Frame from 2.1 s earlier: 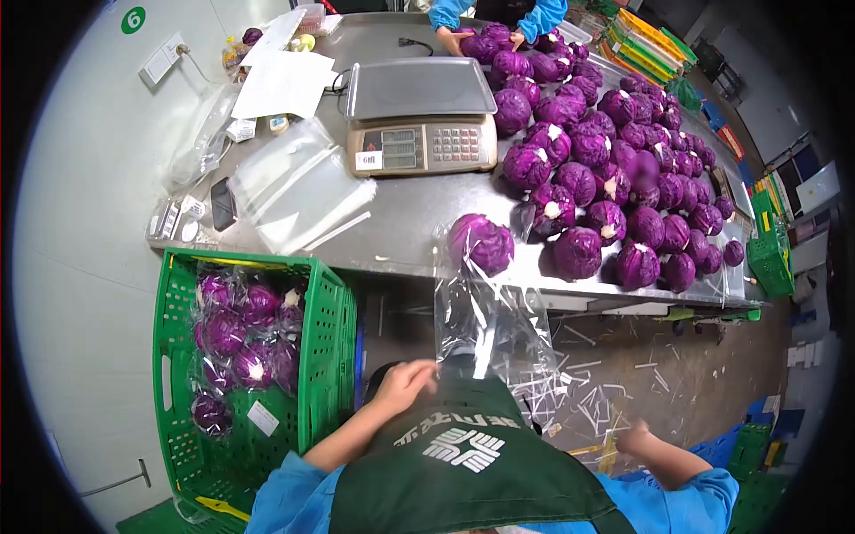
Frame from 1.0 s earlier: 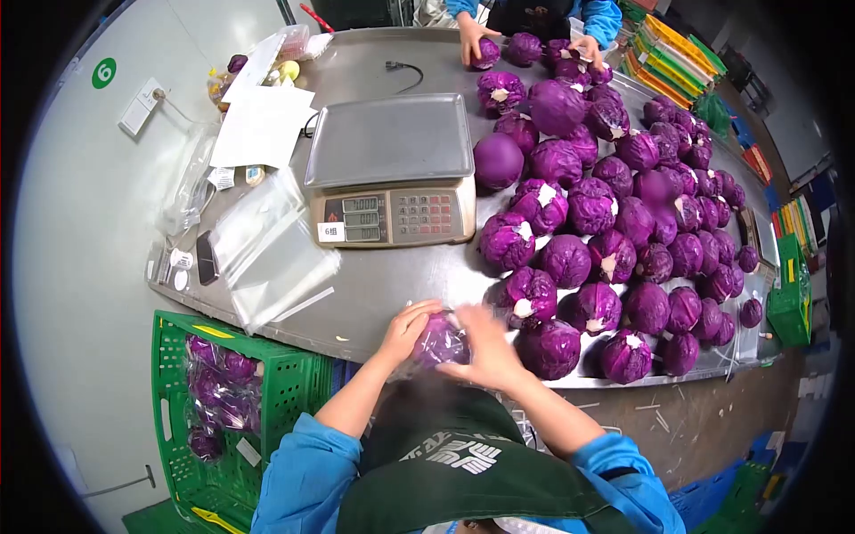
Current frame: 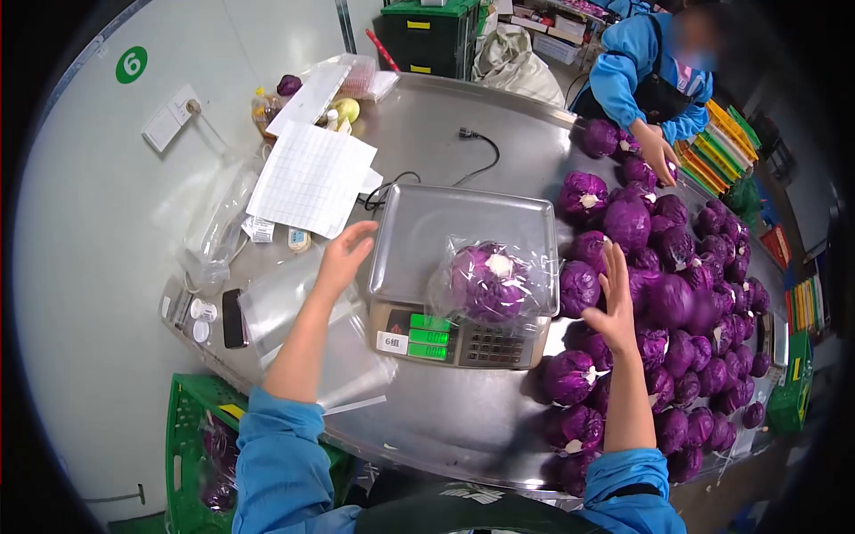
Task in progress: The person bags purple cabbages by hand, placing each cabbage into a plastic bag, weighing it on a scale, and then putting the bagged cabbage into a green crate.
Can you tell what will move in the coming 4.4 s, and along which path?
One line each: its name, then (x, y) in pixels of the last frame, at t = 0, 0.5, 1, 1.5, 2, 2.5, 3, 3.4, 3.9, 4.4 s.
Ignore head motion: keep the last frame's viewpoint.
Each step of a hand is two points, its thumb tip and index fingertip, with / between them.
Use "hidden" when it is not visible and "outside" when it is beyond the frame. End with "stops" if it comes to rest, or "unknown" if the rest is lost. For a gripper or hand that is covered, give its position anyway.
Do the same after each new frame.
bagged purple cabbage: (490, 282) (448, 336) outside (214, 504) (216, 525) stops
purple cabbage: (569, 376) (569, 376) (569, 376) (569, 376) (527, 406) (524, 292) (522, 280) (522, 280) (522, 280) (516, 410)
clear plastic bag: hidden hidden hidden hidden (319, 365) (327, 364) (397, 437) (505, 495) (504, 377) (522, 406)
left hand: (368, 241)/(371, 225) (406, 402)/(393, 301) outside/(201, 533) (197, 517)/(194, 528) (345, 382)/(340, 372) (306, 357)/(307, 353) (367, 432)/(351, 421) (492, 494)/(494, 493) (499, 322)/(489, 314) (494, 356)/(495, 356)
right hand: (583, 316)/(616, 244) (498, 322)/(475, 303) (407, 463)/(404, 443) (442, 474)/(451, 456) (519, 424)/(546, 387) (520, 315)/(561, 272) (446, 425)/(453, 411) (566, 469)/(542, 461) (537, 366)/(547, 356) (567, 370)/(564, 359)

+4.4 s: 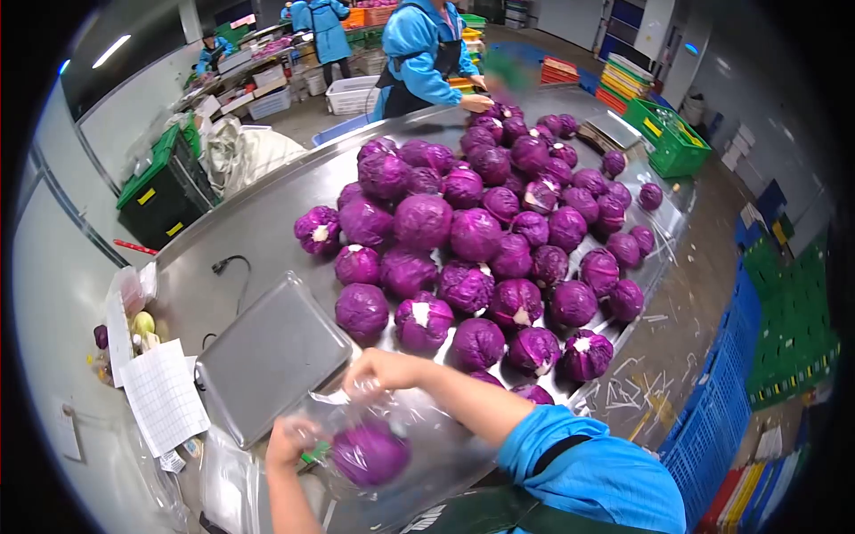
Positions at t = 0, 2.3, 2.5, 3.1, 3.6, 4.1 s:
purple cabbage: (369, 451) (471, 377) (458, 415) (414, 516) (392, 470) (389, 483)
clear plastic bag: (363, 447) (456, 389) (471, 435) (411, 517) (416, 504) (413, 515)
purple cabbage: hidden (487, 163) (461, 385) (411, 517) (425, 509) (419, 518)
left hand: (313, 432)/(317, 430) (483, 434)/(478, 424) (493, 465)/(486, 459) (363, 517)/(358, 521) outside outside
right hand: (359, 400)/(351, 394) (491, 169)/(471, 163) (505, 372)/(425, 367) (454, 476)/(451, 455) (501, 510)/(489, 510) outside

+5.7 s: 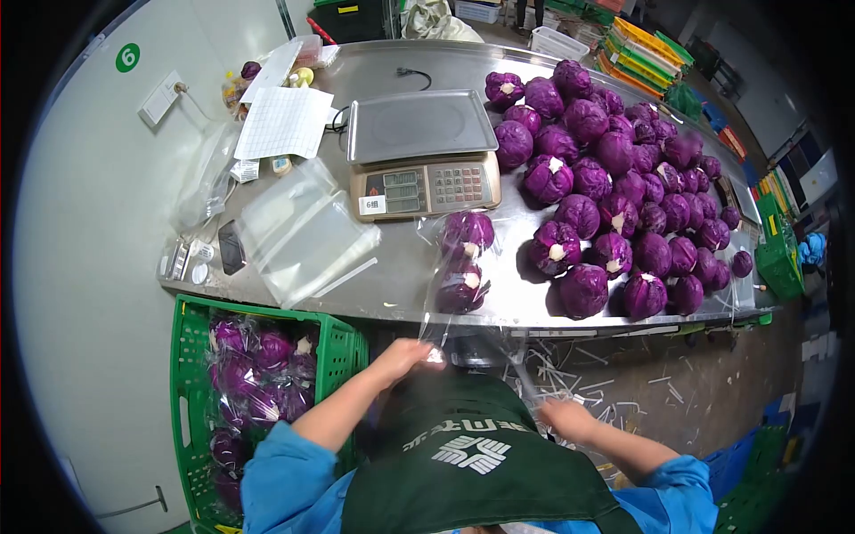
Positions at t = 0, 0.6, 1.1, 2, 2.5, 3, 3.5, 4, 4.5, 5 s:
purple cabbage: (468, 235) (473, 233) (472, 237) (397, 263) (263, 469) hidden hidden hidden hidden hidden
clear plastic bag: (458, 278) (465, 259) (463, 262) (396, 263) (246, 454) hidden hidden hidden hidden hidden
purple cabbage: (460, 286) (463, 281) (462, 285) (397, 263) (235, 442) hidden hidden hidden hidden hidden
purple cabbage: (554, 247) (554, 247) (554, 247) (554, 247) (554, 247) (553, 244) (492, 262) (468, 111) (457, 86) (457, 86)
clear plastic bag: hidden hidden hidden hidden hidden hidden (313, 229) (322, 223) (405, 217) (500, 204)
left hand: (431, 349)/(437, 360) (421, 299)/(430, 302) (425, 285)/(420, 288) (409, 320)/(324, 257) (250, 456)/(218, 441) (221, 418)/(197, 417) (331, 243)/(323, 237) (326, 222)/(327, 222) (385, 214)/(372, 202) (433, 145)/(452, 148)
right hand: (550, 424)/(552, 421) (520, 287)/(517, 295) (497, 267)/(503, 257) (379, 261)/(373, 256) (336, 368)/(329, 357) (499, 282)/(516, 249) (490, 259)/(499, 223) (475, 102)/(481, 94) (455, 218)/(458, 207) (526, 207)/(496, 204)

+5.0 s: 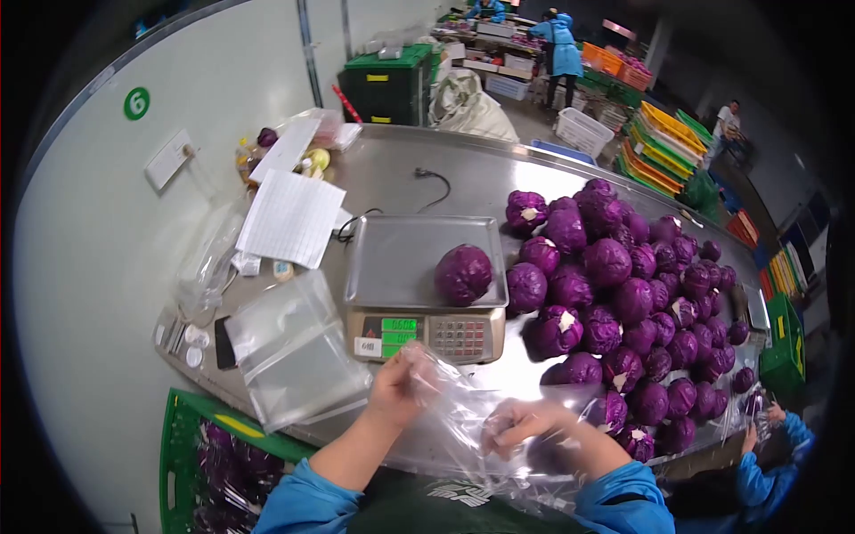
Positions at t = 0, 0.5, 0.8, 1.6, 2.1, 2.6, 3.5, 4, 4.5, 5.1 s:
purple cabbage: (462, 274) (467, 274) (470, 320) (491, 445) (462, 468) (454, 500) (473, 481) (493, 462) (488, 452) (467, 448)
clear plastic bag: (488, 434) (458, 276) (455, 323) (467, 465) (457, 493) (450, 510) (473, 487) (485, 429) (478, 449) (467, 433)
left hand: (427, 368)/(449, 362) (426, 272)/(427, 267) (436, 288)/(442, 283) (431, 523)/(432, 520) (433, 532)/(428, 513) outside (424, 513)/(410, 490) (425, 408)/(437, 413) (467, 454)/(466, 442) (439, 453)/(435, 424)
right hand: (516, 430)/(487, 418) (497, 265)/(507, 259) (498, 298)/(491, 295) (492, 525)/(488, 522) outside outside (529, 516)/(560, 486) (541, 415)/(531, 417) (516, 442)/(500, 457) (487, 416)/(460, 430)

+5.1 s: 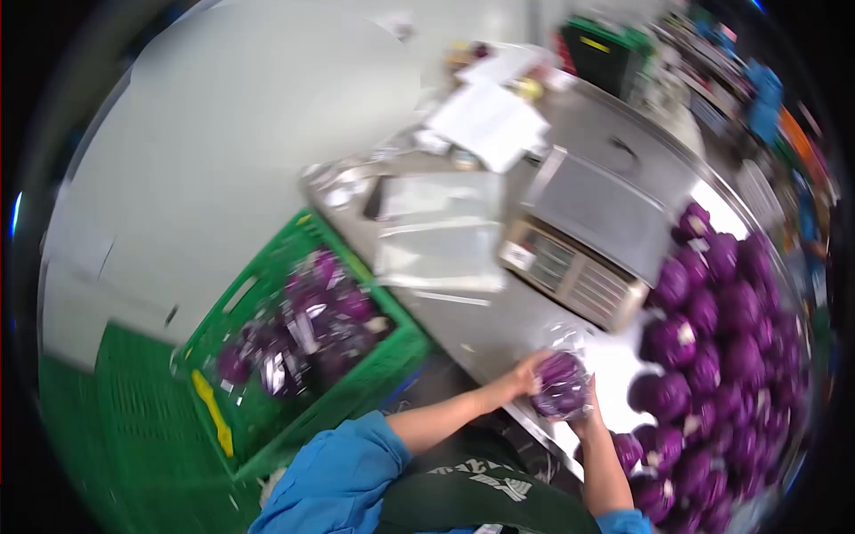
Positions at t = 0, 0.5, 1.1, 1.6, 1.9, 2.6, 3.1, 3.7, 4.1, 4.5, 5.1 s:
purple cabbage: (558, 383) (284, 393) hidden hidden hidden hidden hidden hidden hidden hidden hidden
clear plastic bag: (561, 375) (291, 390) hidden hidden hidden hidden hidden hidden hidden hidden hidden
purple cabbage: (671, 340) (671, 340) (671, 340) (669, 338) (615, 354) (640, 260) (639, 217) (639, 217) (639, 217) (625, 242) (615, 319)
clear plastic bag: hidden hidden hidden hidden (455, 230) (447, 229) (501, 281) (550, 333) (618, 284) (619, 250) (604, 337)
left hand: (531, 374)/(540, 350) (271, 387)/(294, 391) (306, 403)/(311, 390) (340, 304)/(339, 301) (456, 263)/(450, 260) (432, 200)/(433, 207) (507, 268)/(511, 247) (555, 281)/(563, 290) (599, 246)/(593, 252) (613, 209)/(616, 214) (558, 334)/(558, 329)
right hand: (586, 370)/(553, 372) (380, 393)/(383, 376) (500, 395)/(511, 382) (663, 341)/(690, 326) (620, 352)/(654, 330) (653, 275)/(657, 258) (541, 297)/(558, 272) (592, 361)/(578, 362) (652, 290)/(659, 298) (654, 241)/(647, 240) (629, 392)/(632, 381)

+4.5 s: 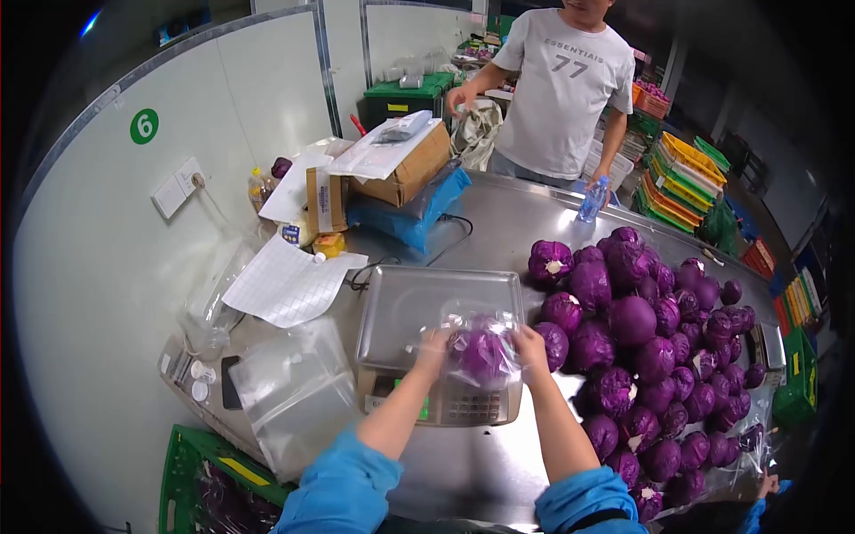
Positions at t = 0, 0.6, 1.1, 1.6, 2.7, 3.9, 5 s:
purple cabbage: (481, 350) (495, 466) (496, 521) (488, 533) (491, 529) (487, 506) outside
clear plastic bag: (478, 354) (494, 475) outside outside outside (477, 502) outside
left hand: (454, 326)/(461, 323) (443, 508)/(441, 503) outside outside outside (489, 493)/(488, 483) outside
right hand: (511, 334)/(504, 333) (545, 501)/(542, 492) outside outside outside (521, 511)/(507, 518) outside

